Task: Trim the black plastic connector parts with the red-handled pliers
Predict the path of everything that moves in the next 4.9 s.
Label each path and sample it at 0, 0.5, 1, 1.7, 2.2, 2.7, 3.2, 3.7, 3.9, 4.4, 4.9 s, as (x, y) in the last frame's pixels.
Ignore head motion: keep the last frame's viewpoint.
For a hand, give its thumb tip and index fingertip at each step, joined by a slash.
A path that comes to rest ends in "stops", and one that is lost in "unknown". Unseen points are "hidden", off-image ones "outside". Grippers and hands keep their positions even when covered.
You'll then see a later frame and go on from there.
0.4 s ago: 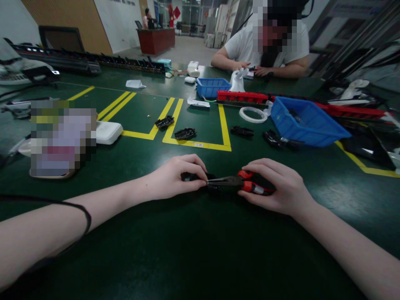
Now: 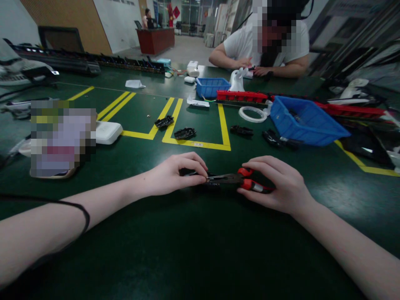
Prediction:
left hand: (204, 179)/(207, 182) (204, 184)/(207, 186) (204, 186)/(209, 183) stops
right hand: (239, 187)/(243, 167) (239, 189)/(241, 171) (237, 189)/(241, 172) (237, 190)/(239, 174) (238, 190)/(240, 173) (238, 190)/(241, 173) (237, 190)/(240, 173) stops

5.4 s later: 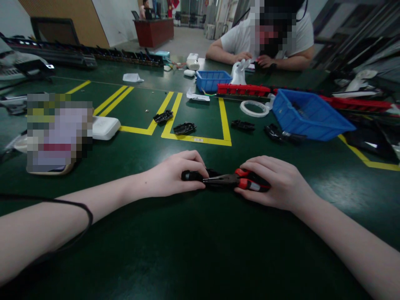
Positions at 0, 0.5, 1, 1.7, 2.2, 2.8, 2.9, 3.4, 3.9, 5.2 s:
black plastic connector part: (201, 177) (206, 179) (208, 180) (208, 177) (200, 175) stops
left hand: (203, 185)/(208, 181) (201, 186)/(211, 176) (201, 184)/(211, 175) (199, 181)/(211, 174) (203, 179)/(208, 179) (201, 184)/(208, 174) (201, 184)/(209, 169) (201, 182)/(210, 171) (201, 182)/(206, 178) (201, 184)/(207, 181)

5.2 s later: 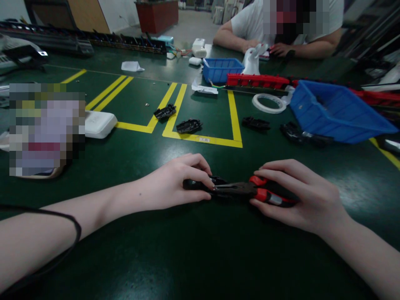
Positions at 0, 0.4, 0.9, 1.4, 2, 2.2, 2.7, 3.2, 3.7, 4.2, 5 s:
red-handled pliers: (256, 191) (256, 192) (255, 191) (253, 190) (257, 185) (262, 177) (255, 177) (257, 177) (277, 203) (264, 193) (270, 208)
black plastic connector part: (204, 186) (204, 186) (216, 184) (211, 185) (206, 184) (208, 187) (209, 195) (209, 197) (215, 190) (218, 190) (212, 190)
left hand: (206, 195)/(213, 192) (207, 194)/(213, 191) (212, 189)/(216, 189) (211, 188)/(211, 189) (212, 192)/(213, 189) (213, 194)/(215, 191) (214, 194)/(218, 192) (215, 206)/(221, 198) (213, 198)/(217, 193) (220, 195)/(221, 193) (214, 191)/(214, 191)
right hand: (254, 196)/(256, 175) (252, 197)/(255, 178) (252, 198)/(254, 179) (250, 198)/(254, 180) (255, 194)/(257, 171) (258, 188)/(262, 166) (253, 188)/(257, 168) (261, 194)/(265, 158) (286, 226)/(289, 190) (278, 214)/(274, 180) (282, 236)/(277, 201)

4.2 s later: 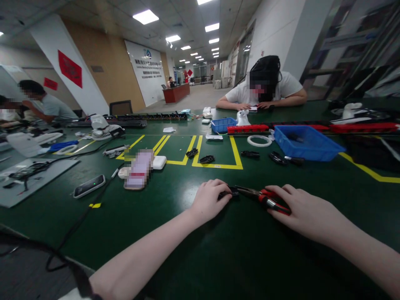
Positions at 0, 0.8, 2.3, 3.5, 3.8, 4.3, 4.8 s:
red-handled pliers: (260, 196) (265, 204) (267, 208) (264, 210) stops
black plastic connector part: (229, 193) (226, 193) (226, 199) (227, 204) stops
left hand: (230, 194)/(232, 195) (227, 193)/(228, 194) (235, 213)/(235, 187) (238, 221)/(239, 191) stops
right hand: (269, 205)/(266, 188) (274, 219)/(270, 200) (279, 218)/(266, 194) stops

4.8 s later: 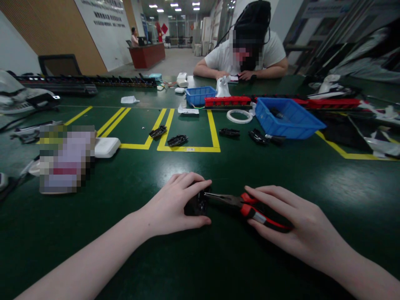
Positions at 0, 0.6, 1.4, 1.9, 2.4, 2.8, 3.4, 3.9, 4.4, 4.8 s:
black plastic connector part: (198, 203) (198, 201) (198, 200) (200, 197) (202, 196) (202, 197) (203, 198) stops
left hand: (208, 219)/(215, 182) (210, 221)/(212, 186) (208, 220)/(209, 197) (204, 210)/(214, 196) (201, 202)/(214, 199) (200, 202)/(213, 200) (202, 204)/(213, 202) (202, 205)/(214, 203) (202, 207)/(213, 206) (204, 207)/(213, 206)
right hand: (255, 214)/(245, 187) (260, 214)/(248, 191) (259, 213)/(249, 191) (260, 214)/(250, 191) (259, 213)/(251, 190) (259, 217)/(250, 191) (262, 218)/(252, 195) (257, 221)/(253, 198) (256, 217)/(248, 196) (261, 217)/(254, 199)

